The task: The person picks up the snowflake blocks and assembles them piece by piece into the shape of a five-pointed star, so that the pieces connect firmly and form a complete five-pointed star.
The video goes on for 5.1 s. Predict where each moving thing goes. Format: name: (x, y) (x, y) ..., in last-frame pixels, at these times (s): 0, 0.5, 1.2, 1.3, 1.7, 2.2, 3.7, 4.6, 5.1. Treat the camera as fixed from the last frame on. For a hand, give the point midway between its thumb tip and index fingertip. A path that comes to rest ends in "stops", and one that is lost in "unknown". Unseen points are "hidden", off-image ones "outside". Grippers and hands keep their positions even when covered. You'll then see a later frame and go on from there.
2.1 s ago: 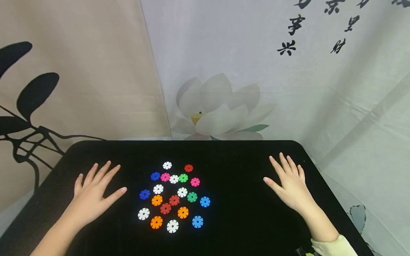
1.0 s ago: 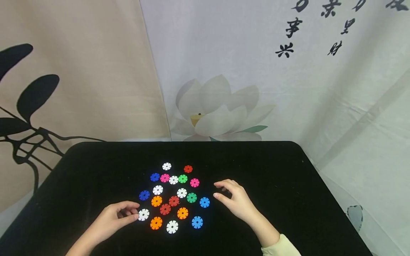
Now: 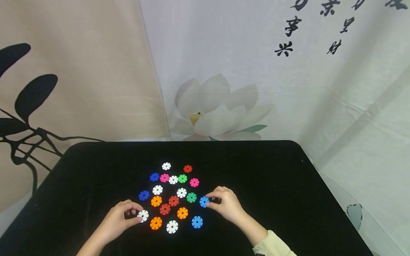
white snowflake block: (143, 215) (142, 218) (149, 212) (151, 211) (163, 198) (183, 190) (202, 195) stops
light blue snowflake block: (204, 202) (206, 202) (205, 198) (206, 198) (210, 190) (217, 186) (213, 194) stops
left hand: (140, 214) (139, 217) (144, 212) (146, 210) (157, 196) (177, 187) (197, 192) stops
right hand: (202, 201) (204, 201) (204, 198) (205, 197) (211, 191) (218, 188) (214, 195) (214, 195) (212, 197)

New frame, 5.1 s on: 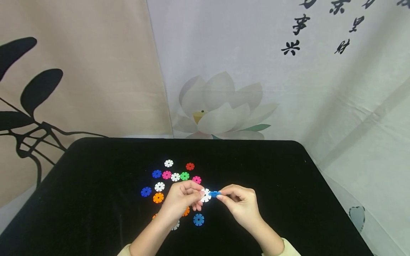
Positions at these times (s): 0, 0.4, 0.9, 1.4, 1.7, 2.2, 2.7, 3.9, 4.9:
white snowflake block: (205, 195) (205, 196) (202, 190) (191, 180) (188, 178) (187, 178) (188, 178) (202, 190) (203, 192)
light blue snowflake block: (215, 194) (214, 195) (212, 190) (199, 177) (196, 175) (195, 173) (195, 171) (210, 184) (210, 185)
light blue snowflake block: (199, 220) (199, 220) (199, 220) (199, 220) (198, 220) (200, 221) (200, 213) (213, 191) (213, 193)
left hand: (201, 191) (201, 192) (198, 187) (185, 178) (183, 177) (182, 177) (182, 176) (196, 189) (197, 190)
right hand: (214, 196) (214, 198) (212, 194) (198, 209) (194, 219) (197, 219) (198, 210) (214, 192) (212, 193)

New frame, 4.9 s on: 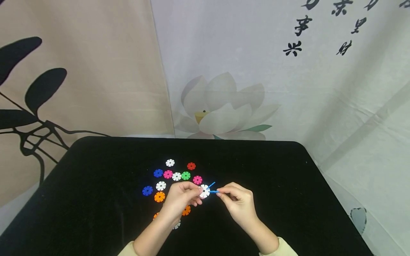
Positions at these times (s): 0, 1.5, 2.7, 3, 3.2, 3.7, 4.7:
white snowflake block: (204, 191) (206, 192) (258, 165) (262, 168) (260, 170) stops
light blue snowflake block: (211, 185) (212, 185) (265, 165) (269, 168) stops
light blue snowflake block: (214, 192) (214, 192) (263, 169) (267, 172) stops
left hand: (198, 189) (201, 192) (147, 182) (145, 188) stops
right hand: (214, 192) (214, 193) (262, 171) (265, 173) (265, 174) (263, 167) (198, 176)

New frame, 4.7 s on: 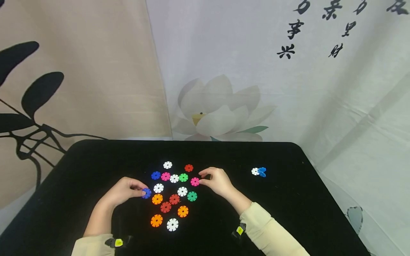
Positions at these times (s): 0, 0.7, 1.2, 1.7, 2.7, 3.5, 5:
dark blue snowflake block: (146, 193) (150, 184) (169, 181) (183, 183) (194, 189) (196, 192) (182, 189)
pink snowflake block: (195, 181) (196, 182) (202, 180) (208, 183) (203, 189) (203, 190) (188, 194)
left hand: (144, 191) (146, 181) (164, 179) (178, 181) (189, 187) (191, 191) (179, 186)
right hand: (196, 178) (194, 180) (201, 180) (208, 184) (203, 191) (203, 190) (188, 194)

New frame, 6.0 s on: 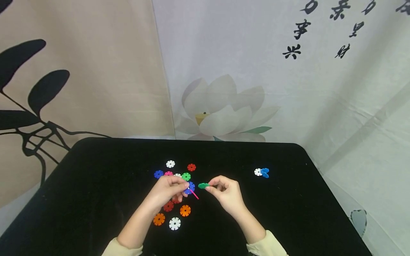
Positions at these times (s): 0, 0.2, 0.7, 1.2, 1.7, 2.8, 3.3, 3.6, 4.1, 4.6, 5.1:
dark blue snowflake block: (190, 188) (191, 188) (193, 189) (195, 191) (198, 185) (238, 169) stops
pink snowflake block: (194, 194) (196, 195) (199, 196) (200, 198) (204, 193) (240, 176) (238, 172) stops
dark green snowflake block: (204, 186) (202, 188) (201, 189) (202, 190) (206, 185) (244, 173) stops
left hand: (185, 186) (186, 185) (188, 186) (190, 187) (190, 184) (157, 191) (156, 195) (157, 196) (157, 196) (158, 197) (158, 194)
right hand: (204, 187) (203, 188) (202, 190) (202, 191) (207, 187) (242, 176) (243, 170) (224, 173) (188, 203) (182, 211) (186, 210)

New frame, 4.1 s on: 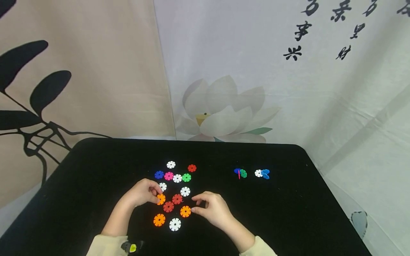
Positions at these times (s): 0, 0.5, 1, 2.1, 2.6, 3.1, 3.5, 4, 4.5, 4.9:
orange snowflake block: (161, 199) (161, 200) (162, 197) (185, 186) (188, 187) (190, 190) (189, 188) (190, 189) (193, 190) (195, 190)
orange snowflake block: (186, 211) (186, 212) (188, 213) (197, 187) (198, 188) (198, 188) (198, 188) (198, 189) (199, 190) (201, 187)
left hand: (158, 197) (159, 197) (159, 194) (180, 184) (183, 184) (186, 186) (184, 184) (186, 186) (188, 187) (190, 187)
right hand: (188, 204) (182, 212) (186, 210) (196, 187) (197, 188) (198, 188) (198, 188) (197, 189) (197, 190) (200, 187)

